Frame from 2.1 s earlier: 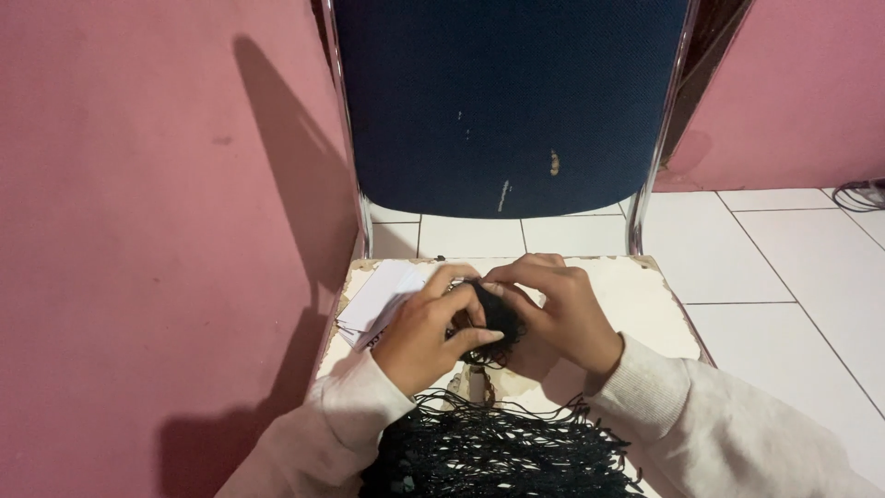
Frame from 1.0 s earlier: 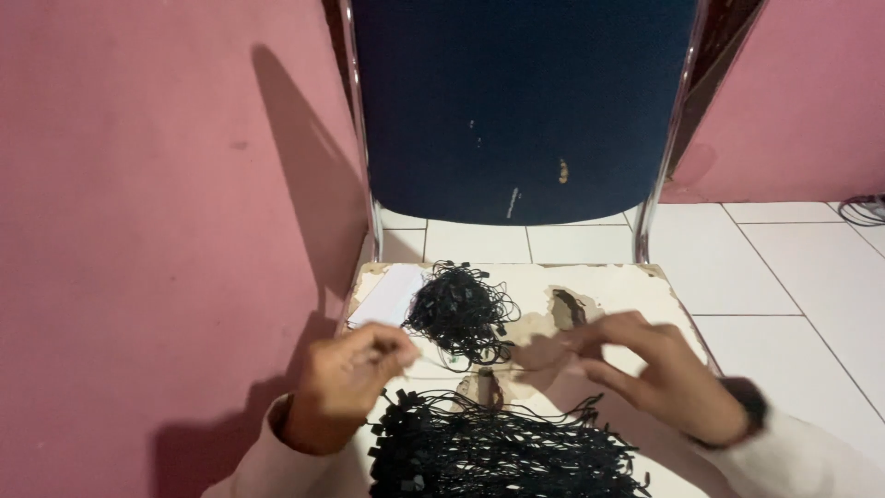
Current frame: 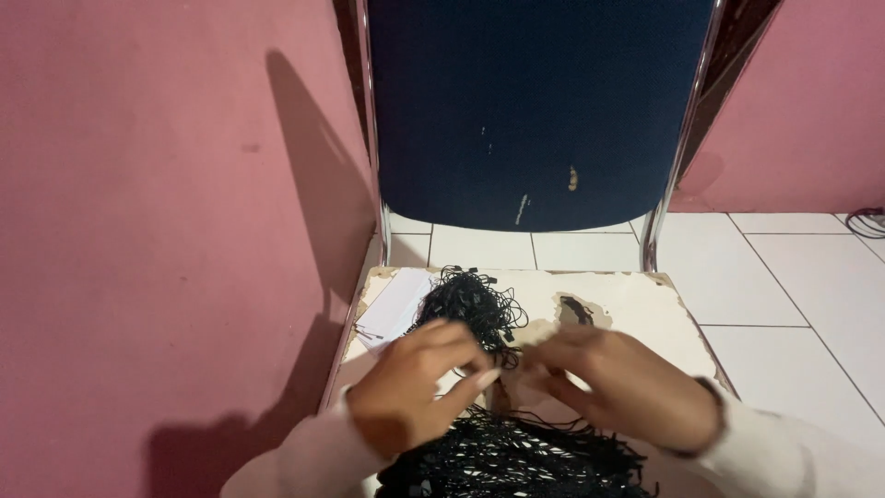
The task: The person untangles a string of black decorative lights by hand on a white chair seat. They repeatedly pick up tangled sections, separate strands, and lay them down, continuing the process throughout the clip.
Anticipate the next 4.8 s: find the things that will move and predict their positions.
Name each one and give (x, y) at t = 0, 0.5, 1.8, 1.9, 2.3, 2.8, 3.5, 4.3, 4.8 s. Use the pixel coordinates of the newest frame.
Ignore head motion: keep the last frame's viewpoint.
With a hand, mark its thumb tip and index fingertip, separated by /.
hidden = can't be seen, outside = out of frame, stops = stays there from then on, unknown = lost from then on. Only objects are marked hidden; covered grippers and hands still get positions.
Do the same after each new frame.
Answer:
single black string: hidden hidden hidden hidden hidden (517, 297) (499, 282) (466, 274) (456, 316)
left hand: (490, 375)/(485, 382) (494, 319)/(496, 324) (507, 334)/(502, 295) (510, 342)/(495, 304) (515, 340)/(492, 326) (504, 321)/(502, 317) (470, 286)/(478, 277) (404, 276)/(412, 268) (379, 314)/(381, 307)
right hand: (531, 385)/(522, 378) (515, 332)/(521, 324) (526, 287)/(514, 297) (527, 287)/(517, 297) (516, 304)/(509, 320) (525, 294)/(517, 278) (524, 292)/(517, 284) (518, 288)/(513, 283) (539, 334)/(537, 318)

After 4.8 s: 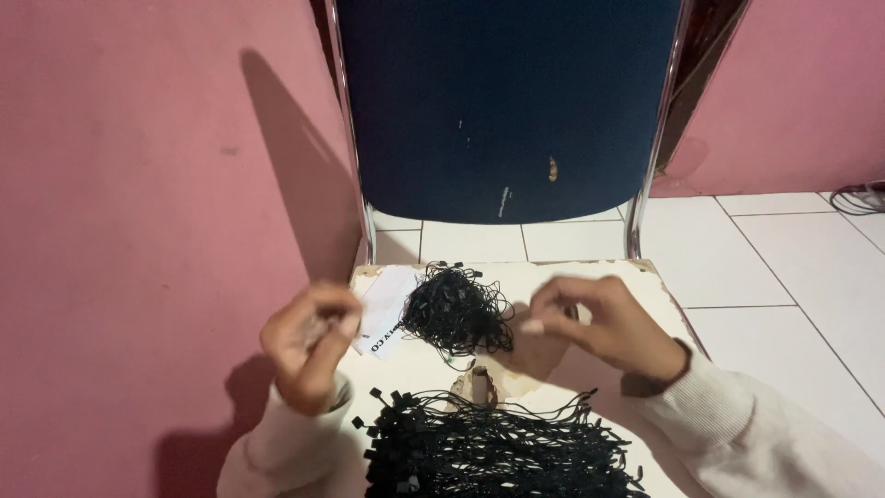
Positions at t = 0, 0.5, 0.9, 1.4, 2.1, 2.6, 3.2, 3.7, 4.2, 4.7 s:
tangled bunch of black strings: (455, 313) (455, 313) (455, 313) (452, 305) (473, 307) (484, 315) (490, 313) stops
single black string: (441, 317) (487, 420) hidden hidden hidden hidden hidden hidden hidden hidden
left hand: (361, 318)/(364, 311) (377, 420)/(398, 434) (410, 380)/(422, 380) (421, 334)/(431, 342) (457, 321)/(465, 303) (466, 300)/(478, 287) (479, 304)/(473, 297) (493, 315)/(477, 314) (479, 304)/(482, 306) (478, 322)/(478, 313)
right hand: (526, 330)/(523, 315) (565, 428)/(570, 420) (531, 350)/(529, 347) (463, 348)/(459, 346) (504, 317)/(490, 303) (501, 304)/(491, 291) (503, 291)/(496, 286) (496, 298)/(492, 297) (482, 321)/(475, 318) (528, 262)/(510, 273)

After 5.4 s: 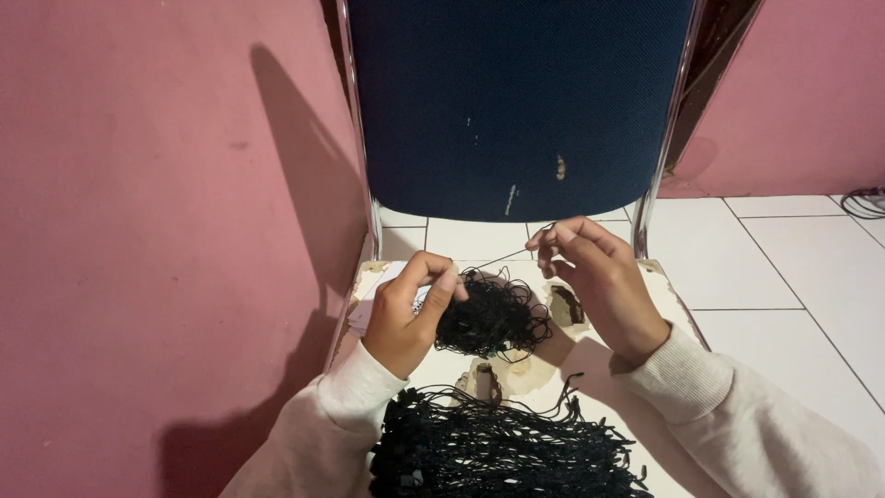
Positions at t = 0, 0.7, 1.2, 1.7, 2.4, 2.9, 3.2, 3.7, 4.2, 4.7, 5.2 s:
single black string: (501, 257) (505, 264) (496, 308) (474, 343) (496, 423) (500, 447) (500, 442) hidden hidden hidden hidden
left hand: (450, 274)/(459, 283) (473, 294)/(473, 278) (482, 312)/(483, 314) (392, 361)/(395, 342) (395, 426)/(385, 421) (411, 446)/(403, 440) (405, 438)/(404, 429) (389, 394)/(407, 390) (456, 330)/(448, 317) (478, 318)/(468, 284) (479, 311)/(483, 303)
right hand: (560, 230)/(547, 242) (549, 251)/(532, 258) (508, 313)/(497, 315) (559, 342)/(554, 346) (593, 418)/(593, 416) (595, 446)/(594, 442) (594, 442)/(595, 438) (567, 368)/(560, 376) (497, 337)/(486, 315) (510, 291)/(509, 292) (500, 306)/(486, 285)

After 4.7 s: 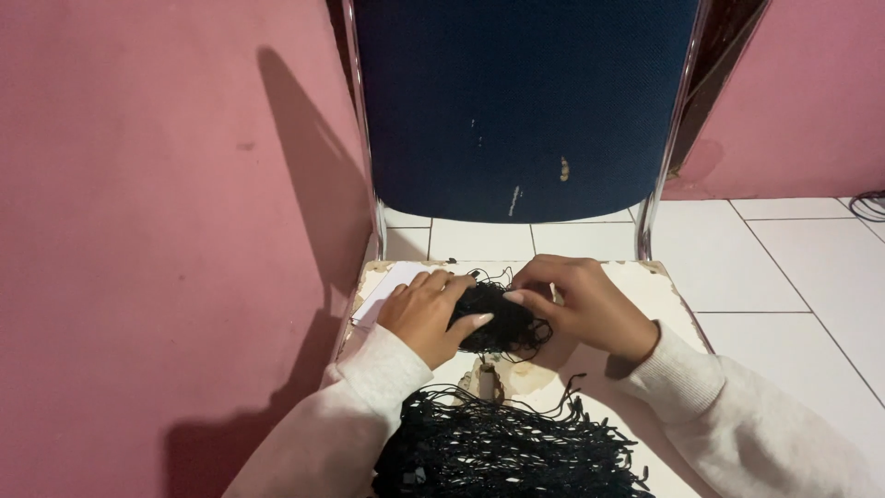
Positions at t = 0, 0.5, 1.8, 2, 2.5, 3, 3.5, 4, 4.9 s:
single black string: hidden hidden hidden hidden hidden hidden (540, 274) (515, 281) (507, 302)
left hand: (481, 318)/(472, 284) (482, 311)/(486, 302) (470, 288)/(465, 286) (458, 271)/(449, 275) (474, 278)/(472, 281) (477, 293)/(480, 256) (476, 311)/(472, 302) (501, 311)/(503, 276) (504, 322)/(508, 296)
right hand: (514, 291)/(512, 292) (504, 306)/(490, 285) (517, 307)/(508, 301) (520, 292)/(514, 283) (489, 311)/(486, 301) (511, 283)/(503, 289) (575, 244)/(563, 273) (523, 279)/(520, 295) (512, 308)/(510, 320)

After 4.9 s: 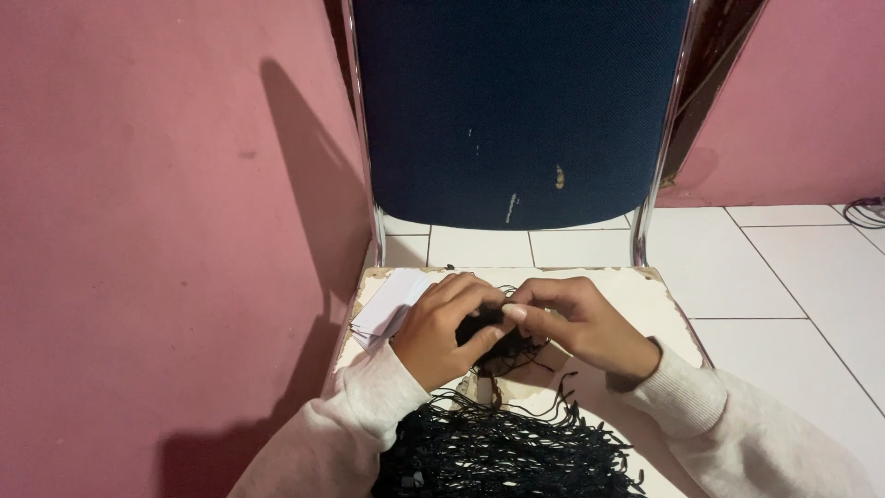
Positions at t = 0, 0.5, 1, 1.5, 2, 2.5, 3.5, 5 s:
tangled bunch of black strings: (495, 333) (495, 325) (487, 325) (487, 325) (487, 325) (487, 325) (478, 324) (490, 320)
single black string: (505, 308) (502, 309) (502, 314) (495, 327) (492, 411) (497, 434) hidden hidden
left hand: (502, 329)/(505, 303) (522, 337)/(499, 335) (512, 323)/(497, 351) (463, 331)/(443, 364) (431, 411)/(427, 407) (423, 425)/(423, 430) (465, 339)/(466, 338) (483, 277)/(488, 286)
right hand: (510, 314)/(507, 327) (513, 308)/(494, 310) (503, 306)/(482, 308) (525, 322)/(496, 317) (561, 403)/(603, 412) (564, 443)/(625, 420) (488, 342)/(481, 338) (516, 294)/(492, 281)

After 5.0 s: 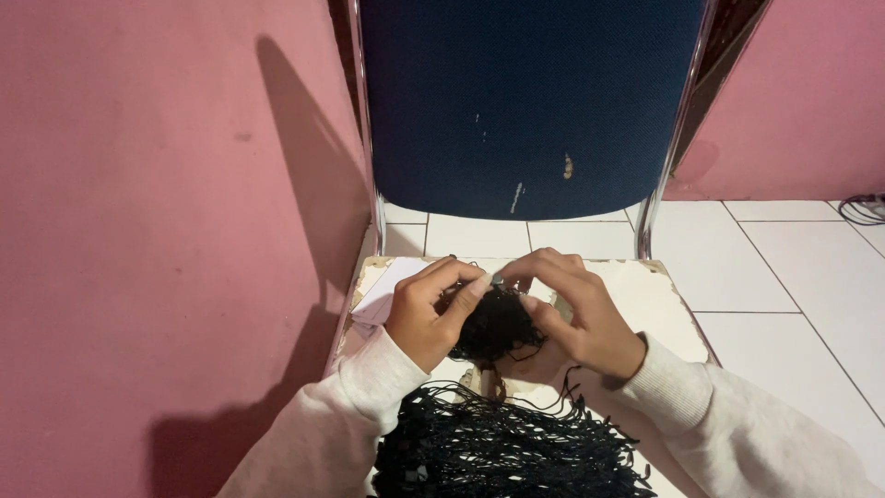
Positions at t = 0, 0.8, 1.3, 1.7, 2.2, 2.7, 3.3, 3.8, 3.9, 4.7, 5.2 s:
single black string: hidden (515, 280) (505, 300) (475, 295) (452, 273) (502, 305) (502, 407) hidden hidden hidden hidden
left hand: (486, 275)/(490, 284) (505, 317)/(500, 284) (502, 306)/(509, 305) (458, 272)/(469, 280) (384, 241)/(399, 247) (471, 321)/(471, 338) (420, 401)/(422, 404) (396, 380)/(412, 382) (414, 368)/(422, 365) (466, 308)/(482, 307) (489, 317)/(495, 299)
right hand: (520, 293)/(494, 279) (523, 276)/(517, 275) (508, 302)/(504, 290) (495, 327)/(481, 324) (515, 298)/(504, 293) (540, 288)/(529, 285) (578, 419)/(590, 417) (560, 395)/(553, 389) (538, 383)/(523, 374) (488, 355)/(490, 354) (508, 315)/(505, 307)

